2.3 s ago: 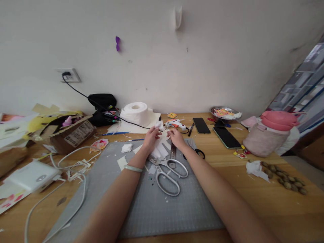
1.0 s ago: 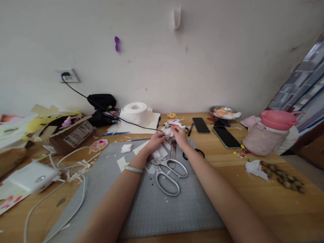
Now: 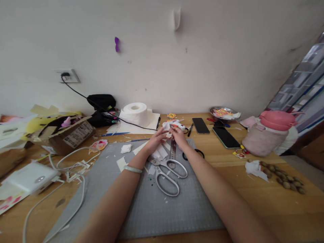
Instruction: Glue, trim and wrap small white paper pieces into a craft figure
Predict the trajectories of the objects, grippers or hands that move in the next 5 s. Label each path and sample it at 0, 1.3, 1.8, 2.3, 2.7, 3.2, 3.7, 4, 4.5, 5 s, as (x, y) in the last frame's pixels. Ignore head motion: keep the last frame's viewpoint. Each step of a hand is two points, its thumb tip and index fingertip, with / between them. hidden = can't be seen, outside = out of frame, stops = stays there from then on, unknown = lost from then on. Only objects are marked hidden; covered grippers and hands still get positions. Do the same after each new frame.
small white padded paper piece: (168, 134) (165, 132) (163, 128) (164, 129) (164, 129) (165, 129) (168, 131) (170, 127) stops
left hand: (167, 134)/(168, 127) (163, 130)/(166, 130) (162, 129)/(164, 128) (162, 130)/(164, 131) (164, 132)/(163, 132) (164, 132)/(165, 134) (168, 133)/(169, 133) (172, 138)/(170, 129) (172, 139)/(171, 129) (172, 138)/(171, 131)
right hand: (170, 128)/(168, 129) (168, 130)/(167, 129) (184, 121)/(184, 122) (193, 125)/(203, 120) (198, 120)/(205, 118) (200, 123)/(202, 122) (196, 123)/(198, 126) (176, 139)/(178, 139) (190, 126)/(188, 131) (206, 121)/(204, 124)

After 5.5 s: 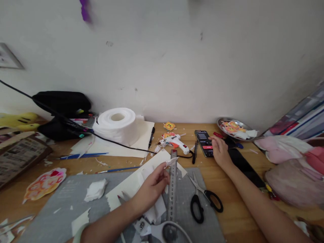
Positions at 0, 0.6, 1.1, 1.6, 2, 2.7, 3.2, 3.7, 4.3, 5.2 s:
small white padded paper piece: (171, 162) (170, 164) (170, 164) (170, 162) (171, 167) (172, 179) (171, 190) (169, 178) (172, 172) (171, 185)
left hand: (171, 179)/(170, 163) (171, 174)/(170, 165) (172, 178)/(171, 166) (172, 177)/(170, 167) (169, 170)/(170, 174) (175, 182)/(172, 189) (176, 182)/(169, 189) (173, 177)/(167, 186) (170, 174)/(174, 176) (160, 165)/(160, 164)
right hand: (213, 141)/(209, 138) (211, 132)/(204, 133) (222, 133)/(213, 141) (221, 135)/(212, 141) (180, 170)/(185, 181) (175, 183)/(170, 175) (173, 187)/(171, 180) (171, 184)/(172, 179) (173, 166)/(173, 170) (170, 175)/(170, 181)

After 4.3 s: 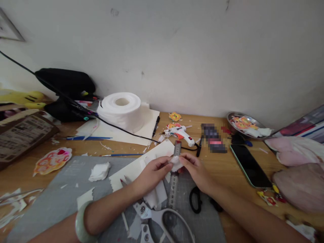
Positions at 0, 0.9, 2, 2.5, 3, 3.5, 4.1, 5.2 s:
small white padded paper piece: (176, 163) (174, 175) (178, 176) stops
white tissue sheet: (156, 193) (156, 193) (161, 192) (132, 212) (165, 186) (190, 196) (168, 190) (151, 156)
large silver scissors: (153, 219) (153, 219) (153, 219) (153, 219) (153, 219) (153, 219) (153, 219) (170, 216)
left hand: (174, 165)/(178, 167) (164, 155)/(164, 154) (164, 173)/(162, 171) (127, 209)/(129, 198) (155, 220)/(162, 213) (173, 213)/(171, 202) (147, 179)/(146, 178) (133, 162)/(134, 149)
right hand: (178, 158)/(177, 162) (174, 166)/(173, 172) unknown

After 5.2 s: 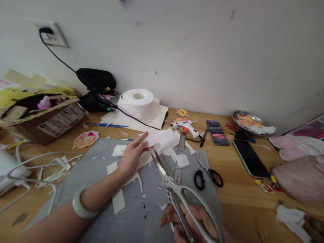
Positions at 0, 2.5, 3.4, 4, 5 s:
white tissue sheet: (161, 140) (161, 142) (161, 145) (195, 183) (196, 202)
left hand: (148, 142)/(148, 133) (156, 156)/(154, 136) (161, 168)/(160, 145) (184, 208)/(184, 170) (195, 224)/(198, 242)
right hand: (189, 208)/(171, 217) (184, 205)/(166, 199) (183, 206)/(186, 206) (184, 204)/(179, 203) (183, 217)/(171, 224)

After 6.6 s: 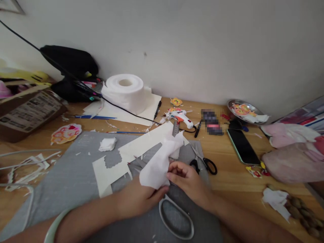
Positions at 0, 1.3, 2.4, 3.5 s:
white tissue sheet: (160, 163) (159, 170) (159, 168) (162, 170)
left hand: (167, 190)/(173, 178) (164, 178)/(163, 181) (162, 170)/(166, 177) (165, 182)/(171, 178)
right hand: (167, 174)/(169, 174) (167, 183)/(173, 186) (176, 183)/(176, 186) (167, 184)/(170, 188)

